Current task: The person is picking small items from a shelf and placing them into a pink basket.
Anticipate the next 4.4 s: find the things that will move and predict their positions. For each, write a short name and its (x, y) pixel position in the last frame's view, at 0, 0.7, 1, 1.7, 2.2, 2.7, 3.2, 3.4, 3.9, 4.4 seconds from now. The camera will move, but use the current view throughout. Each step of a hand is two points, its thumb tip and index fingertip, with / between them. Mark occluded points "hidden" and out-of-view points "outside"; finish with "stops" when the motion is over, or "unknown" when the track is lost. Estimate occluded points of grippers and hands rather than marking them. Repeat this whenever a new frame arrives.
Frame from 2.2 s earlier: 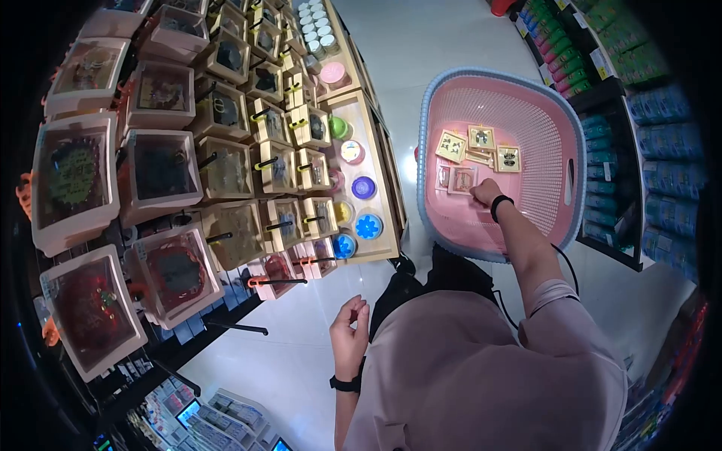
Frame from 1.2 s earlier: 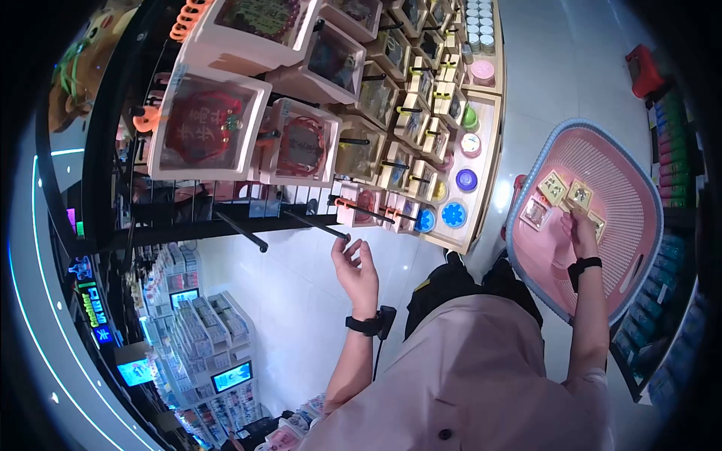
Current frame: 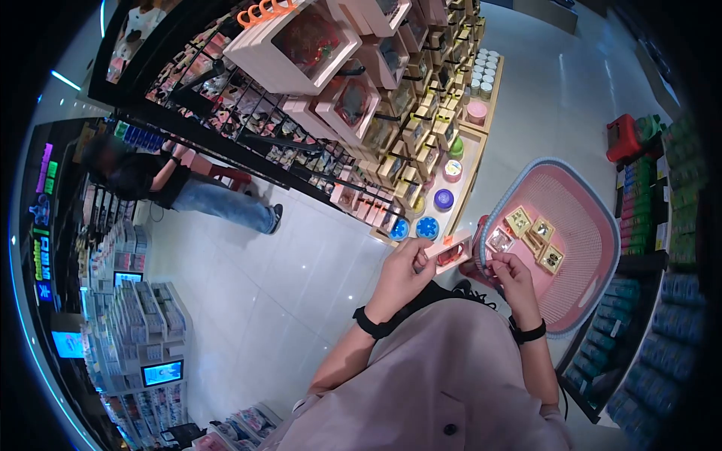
pink display box with red ornament: (451, 255) (526, 242) (536, 234) (502, 240) stops
pink display box with red-gold ornament: hidden hidden hidden (345, 194) (345, 194) (350, 187) (352, 187) (353, 189) (370, 204) (396, 204)
left hand: (432, 259)/(430, 246) (453, 263)/(452, 250) (439, 266)/(437, 256) (413, 283)/(405, 276) (381, 258)/(369, 248) (353, 207)/(340, 202) (353, 196)/(337, 192) (351, 196)/(341, 197) (368, 209)/(357, 209) (393, 220)/(383, 218)
right hand: (497, 262)/(492, 257) (539, 253)/(537, 252) (546, 240)/(545, 245) (507, 249)/(509, 254) (511, 244)/(510, 250) (546, 246)/(540, 250) (551, 254)/(543, 255) (537, 249)/(530, 251) (510, 248)/(504, 250) (499, 254)/(494, 253)

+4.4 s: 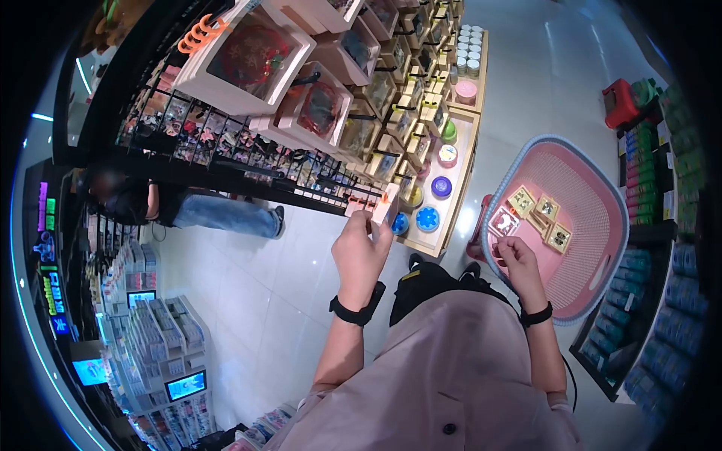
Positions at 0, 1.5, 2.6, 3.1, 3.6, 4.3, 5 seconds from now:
pink display box with red-gold ornament: (386, 205) (505, 225) (503, 219) stops
pink display box with orange ornament: hidden (398, 205) (388, 209) (399, 217) (446, 244) (545, 224) (524, 252)
left hand: (384, 224)/(373, 222) (420, 268)/(416, 266) (385, 226)/(372, 219) (398, 229)/(389, 226) (426, 248)/(424, 242) (430, 254)/(432, 251) (393, 292)/(391, 292)
right hand: (502, 244)/(497, 243) (511, 226)/(511, 226) (531, 243)/(530, 248) (539, 237)/(536, 242) (508, 232)/(505, 233) (559, 227)/(557, 232) (531, 258)/(530, 261)

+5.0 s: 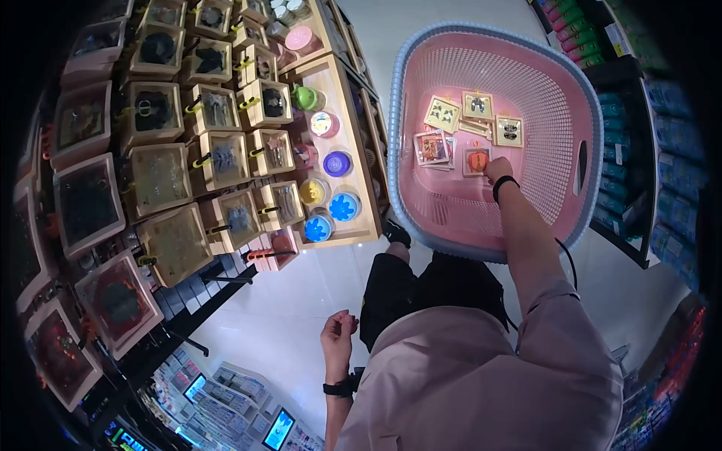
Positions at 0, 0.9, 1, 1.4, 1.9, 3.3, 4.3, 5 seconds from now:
pink display box with orange ornament: (477, 161) (466, 178) (466, 178) (466, 178) hidden hidden hidden hidden
pink display box with orange ornament: (282, 245) (282, 245) (282, 245) (289, 249) (320, 256) (474, 156) (477, 162) (477, 162)
pink display box with crimson ornament: hidden hidden hidden hidden hidden (275, 247) (272, 249) (323, 258)
left hand: (348, 316)/(348, 312) (291, 273)/(273, 273) (289, 269)/(273, 270) (286, 263)/(280, 265) (318, 278)/(308, 272) (349, 309)/(347, 303) (281, 259)/(266, 261) (321, 273)/(314, 273)
right hand: (488, 165)/(489, 169) (508, 149)/(501, 153) (513, 165)/(505, 169) (495, 190)/(488, 192) (439, 230)/(438, 224) (483, 163)/(484, 166) (511, 137)/(505, 140) (463, 167)/(457, 171)

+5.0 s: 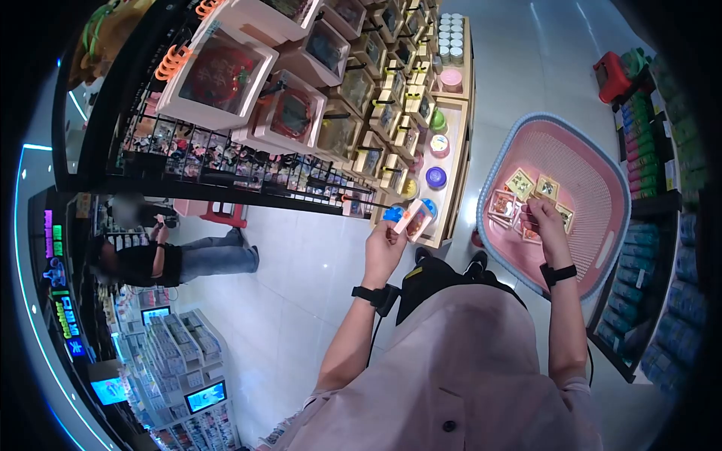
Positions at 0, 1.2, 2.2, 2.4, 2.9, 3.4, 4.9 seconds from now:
pink display box with crimson ornament: (414, 220) (551, 225) (528, 224) stops
pink display box with blue charm and red cord: (354, 204) (354, 204) (354, 204) (354, 204) (354, 204) (367, 200) (436, 244)
left hand: (404, 232)/(398, 229) (416, 248)/(417, 247) (404, 264)/(403, 266) (404, 264)/(403, 265) (363, 220)/(345, 216) (362, 209)/(358, 212) (416, 241)/(419, 236)
right hand: (532, 202)/(526, 205) (559, 226)/(560, 234) (535, 231)/(542, 234) (535, 230)/(542, 234) (554, 218)/(552, 223) (544, 211)/(541, 217) (437, 280)/(441, 228)

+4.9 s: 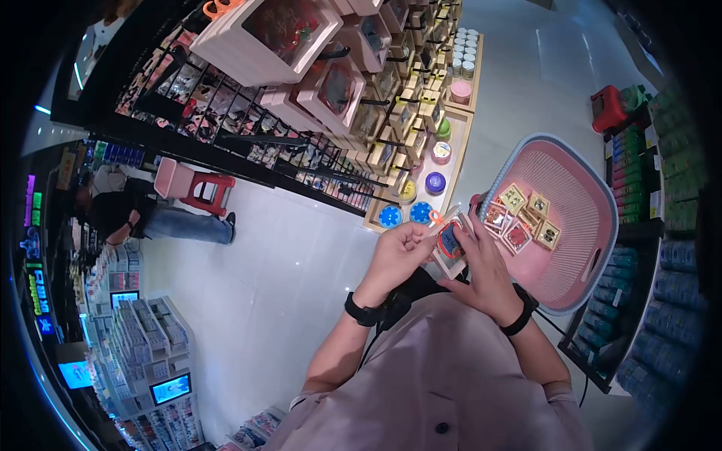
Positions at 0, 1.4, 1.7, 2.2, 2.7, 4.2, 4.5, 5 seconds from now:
pink display box with blue charm and red cord: (451, 242) (466, 335) (478, 356) (460, 337) (407, 300) (492, 280) (505, 269) (506, 270)
left hand: (432, 239)/(434, 234) (447, 318)/(479, 309) (456, 346)/(482, 329) (438, 336)/(468, 313) unknown
right hand: (449, 279)/(461, 227) (465, 380)/(499, 352) (489, 397)/(516, 373) (476, 380)/(499, 359) (432, 321)/(451, 292) (487, 318)/(491, 273) (538, 295)/(524, 263) (533, 299)/(522, 272)

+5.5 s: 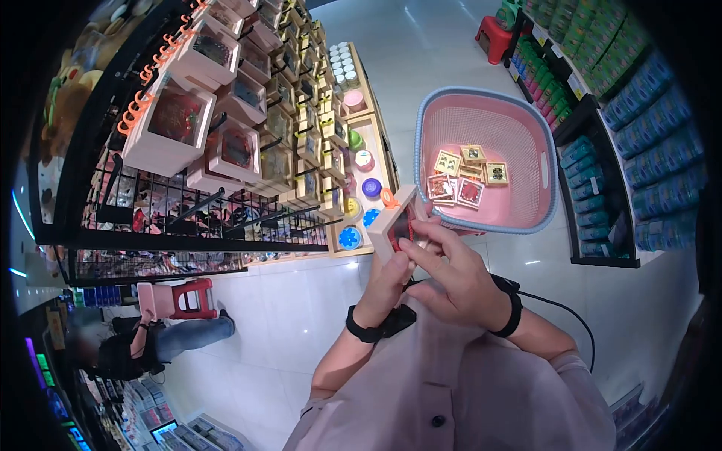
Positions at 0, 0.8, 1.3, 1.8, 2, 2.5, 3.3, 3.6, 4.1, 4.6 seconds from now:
pink display box with blue charm and red cord: (395, 225) (388, 237) (227, 251) (170, 179) (168, 179) (151, 206) (141, 214) (141, 214) (141, 214) hidden
left hand: (390, 248)/(410, 201) (383, 256)/(398, 243) (244, 284)/(244, 268) (163, 215)/(177, 198) (159, 211)/(174, 192) (142, 224)/(163, 216) (230, 276)/(232, 268) (353, 305)/(346, 304) (361, 332)/(357, 337) (390, 360)/(389, 367)
right hand: (416, 287)/(409, 244) (427, 276)/(420, 251) (421, 285)/(413, 269) (436, 289)/(429, 273) (440, 288)/(434, 271) (438, 290)/(432, 273) (435, 278)/(431, 261) (469, 212)/(468, 199) (474, 167)/(476, 173) (443, 193)/(450, 193)

